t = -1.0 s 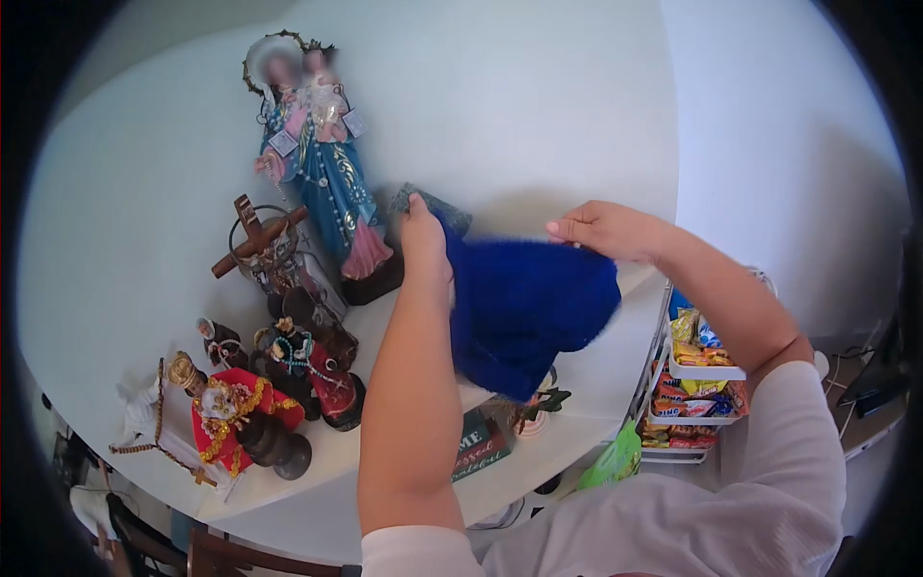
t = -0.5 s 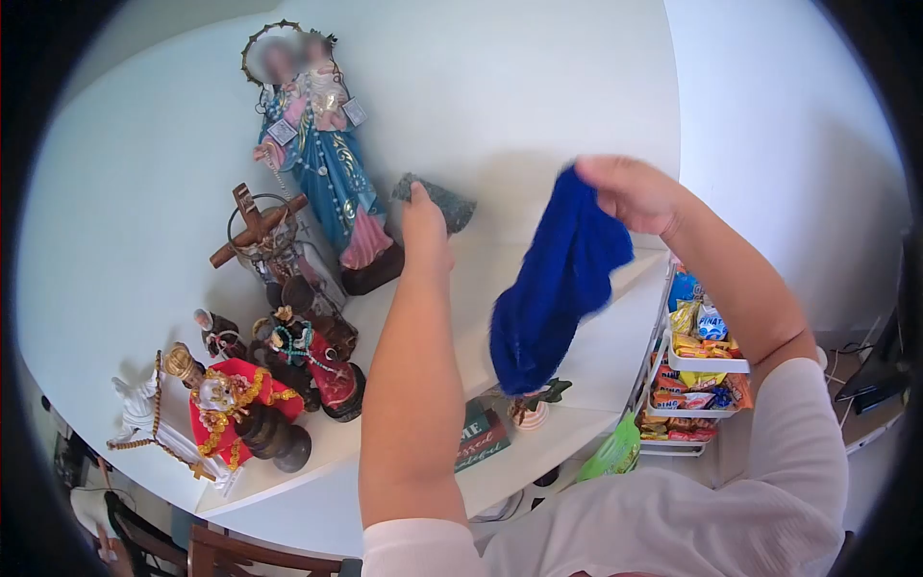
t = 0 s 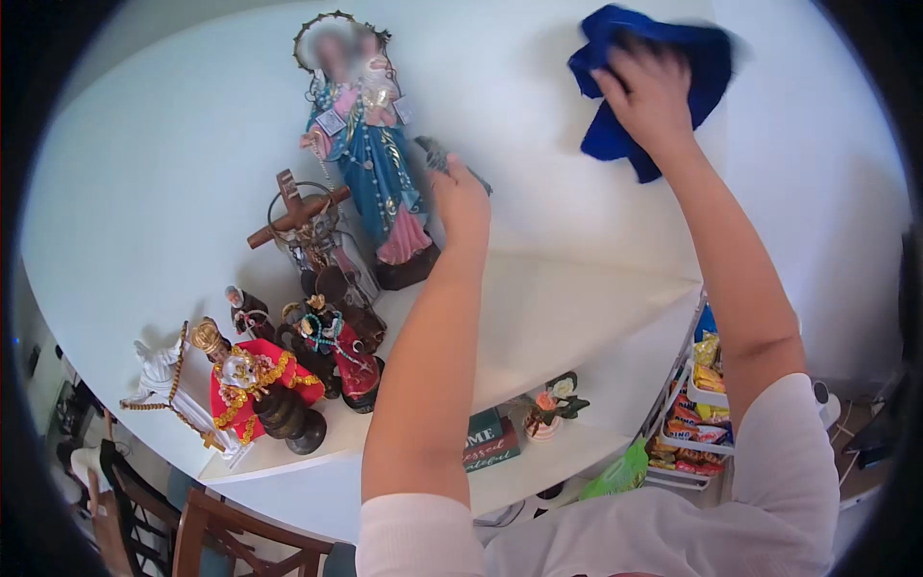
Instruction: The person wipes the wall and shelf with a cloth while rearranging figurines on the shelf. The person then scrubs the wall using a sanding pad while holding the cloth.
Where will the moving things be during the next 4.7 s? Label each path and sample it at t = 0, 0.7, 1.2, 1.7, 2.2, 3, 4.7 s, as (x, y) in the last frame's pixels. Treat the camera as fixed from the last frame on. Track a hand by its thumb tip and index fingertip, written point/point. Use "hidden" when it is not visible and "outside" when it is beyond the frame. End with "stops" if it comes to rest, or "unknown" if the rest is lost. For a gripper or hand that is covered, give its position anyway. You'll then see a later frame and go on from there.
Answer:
blue cloth: (652, 79) (599, 88) (599, 92) (600, 94) (596, 98) (662, 87) (639, 85)
dark green sanding pad: (450, 164) (476, 111) (438, 81) (448, 107) (525, 177) (532, 197) (438, 110)
left hand: (445, 155)/(440, 167) (507, 122)/(477, 101) (479, 90)/(444, 79) (484, 119)/(450, 108) (541, 205)/(529, 164) (550, 213)/(534, 176) (481, 128)/(454, 105)
right hand: (602, 74)/(608, 54) (571, 103)/(581, 61) (578, 115)/(580, 75) (577, 117)/(581, 70) (576, 117)/(573, 78) (626, 70)/(636, 54) (612, 91)/(620, 59)

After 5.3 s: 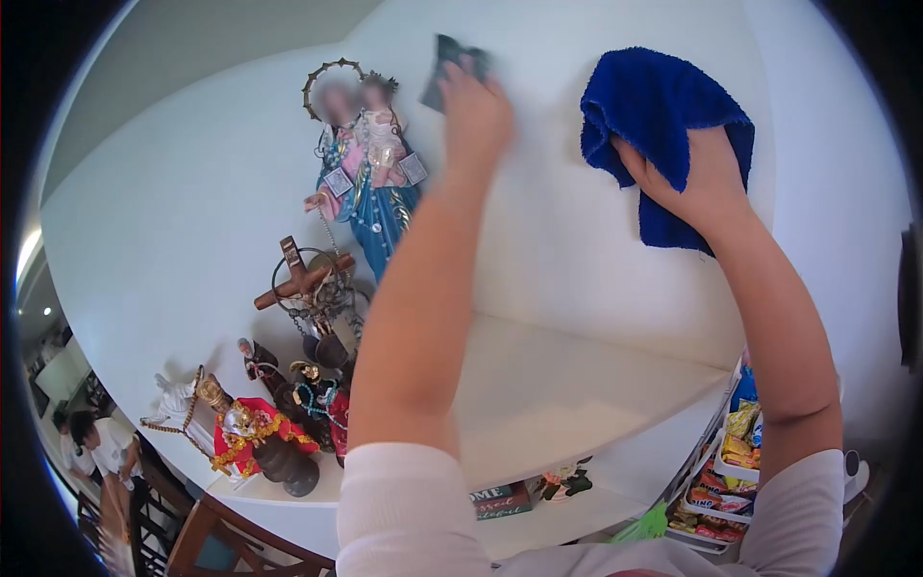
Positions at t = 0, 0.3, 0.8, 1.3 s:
dark green sanding pad: (456, 72) (490, 118) (512, 125) (554, 162)
left hand: (491, 79)/(472, 66) (535, 138)/(498, 107) (547, 158)/(522, 122) (580, 205)/(562, 155)

